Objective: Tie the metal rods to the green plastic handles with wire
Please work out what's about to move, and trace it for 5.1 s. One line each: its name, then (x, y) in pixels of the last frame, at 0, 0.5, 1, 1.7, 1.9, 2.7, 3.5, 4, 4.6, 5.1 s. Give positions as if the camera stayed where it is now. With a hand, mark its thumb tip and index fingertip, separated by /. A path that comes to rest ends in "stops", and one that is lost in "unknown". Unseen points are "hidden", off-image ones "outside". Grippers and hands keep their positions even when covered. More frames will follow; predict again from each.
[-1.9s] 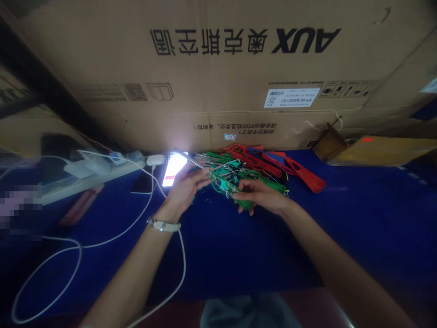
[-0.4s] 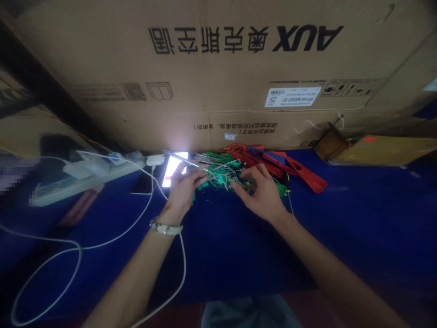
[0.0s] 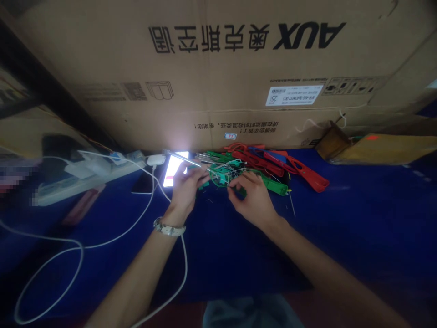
left hand: (208, 167)/(199, 163) (209, 166)/(199, 164) (208, 165)/(198, 163) (214, 167)/(204, 163) (215, 169)/(207, 160) (218, 169)/(209, 162) (216, 170)/(210, 162) stops
right hand: (231, 188)/(230, 190) (228, 183)/(232, 187) (229, 191)/(230, 191) (221, 185)/(221, 187) (224, 183)/(223, 186) (225, 181)/(226, 184) (225, 181)/(226, 186) (225, 179)/(224, 184) (227, 191)/(224, 175) (226, 182)/(226, 186)

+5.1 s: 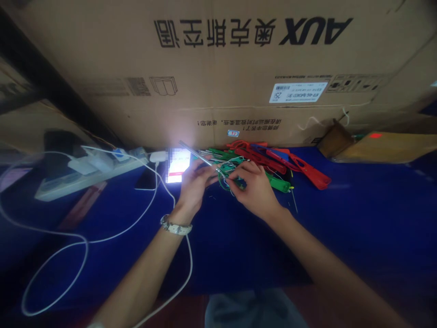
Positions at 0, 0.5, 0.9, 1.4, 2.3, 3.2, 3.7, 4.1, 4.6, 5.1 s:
left hand: (219, 166)/(213, 158) (217, 163)/(208, 156) (216, 162)/(207, 157) (217, 163)/(208, 157) (218, 166)/(211, 157) (222, 165)/(215, 159) (224, 166)/(217, 158) (225, 167)/(222, 163) stops
right hand: (230, 179)/(230, 182) (234, 187)/(236, 186) (234, 183)/(228, 183) (233, 181)/(230, 185) (227, 173)/(226, 170) (225, 185)/(228, 180) (232, 179)/(232, 183) (234, 181)/(234, 181) (232, 178)/(233, 192) (231, 180)/(234, 193)

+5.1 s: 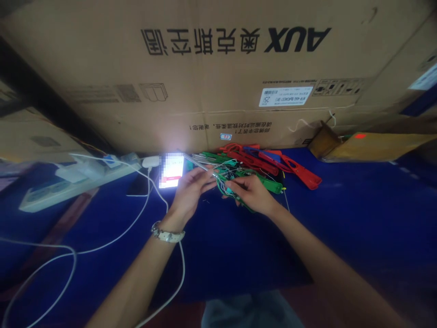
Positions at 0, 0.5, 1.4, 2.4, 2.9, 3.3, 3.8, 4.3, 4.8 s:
right hand: (223, 184)/(227, 196) (225, 185)/(227, 198) (224, 181)/(223, 196) (234, 185)/(228, 193) (224, 182)/(223, 176) (230, 181)/(227, 183) (231, 178)/(229, 180) (227, 180)/(225, 177) (224, 177)/(221, 177)

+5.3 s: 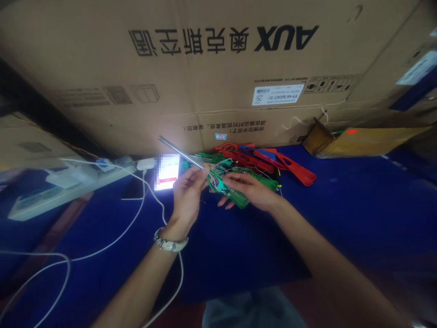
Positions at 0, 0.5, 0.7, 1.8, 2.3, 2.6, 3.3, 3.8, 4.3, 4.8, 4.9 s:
left hand: (210, 169)/(209, 169) (210, 169)/(210, 168) (209, 169)/(209, 169) (212, 170)/(210, 169) (216, 172)/(213, 172) (216, 173)/(215, 172) (216, 174)/(214, 173) (215, 174)/(214, 172) (216, 173)/(212, 172) (220, 178)/(214, 171) (219, 176)/(212, 171)

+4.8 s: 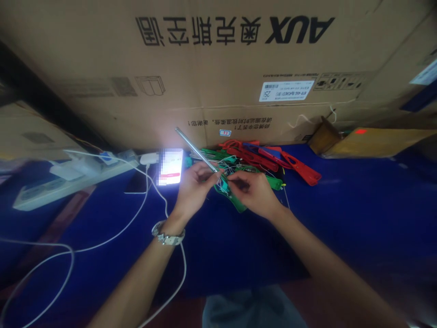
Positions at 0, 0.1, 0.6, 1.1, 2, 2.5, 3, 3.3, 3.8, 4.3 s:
left hand: (225, 174)/(219, 167) (224, 172)/(217, 167) (224, 170)/(215, 166) (219, 168)/(216, 165) (218, 169)/(214, 172) (217, 167)/(216, 169) (217, 166)/(215, 171) stops

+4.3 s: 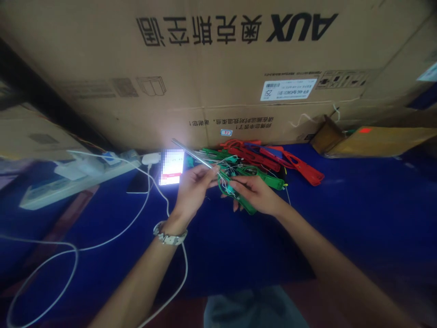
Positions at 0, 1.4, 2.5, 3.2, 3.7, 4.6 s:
left hand: (221, 167)/(218, 175) (221, 167)/(219, 171) (213, 164)/(213, 164) (217, 166)/(217, 166) (220, 168)/(220, 170) (212, 163)/(210, 164)
right hand: (227, 184)/(224, 193) (231, 182)/(232, 188) (224, 182)/(226, 180) (221, 187)/(229, 187) (221, 192)/(228, 189) (225, 180)/(226, 181)

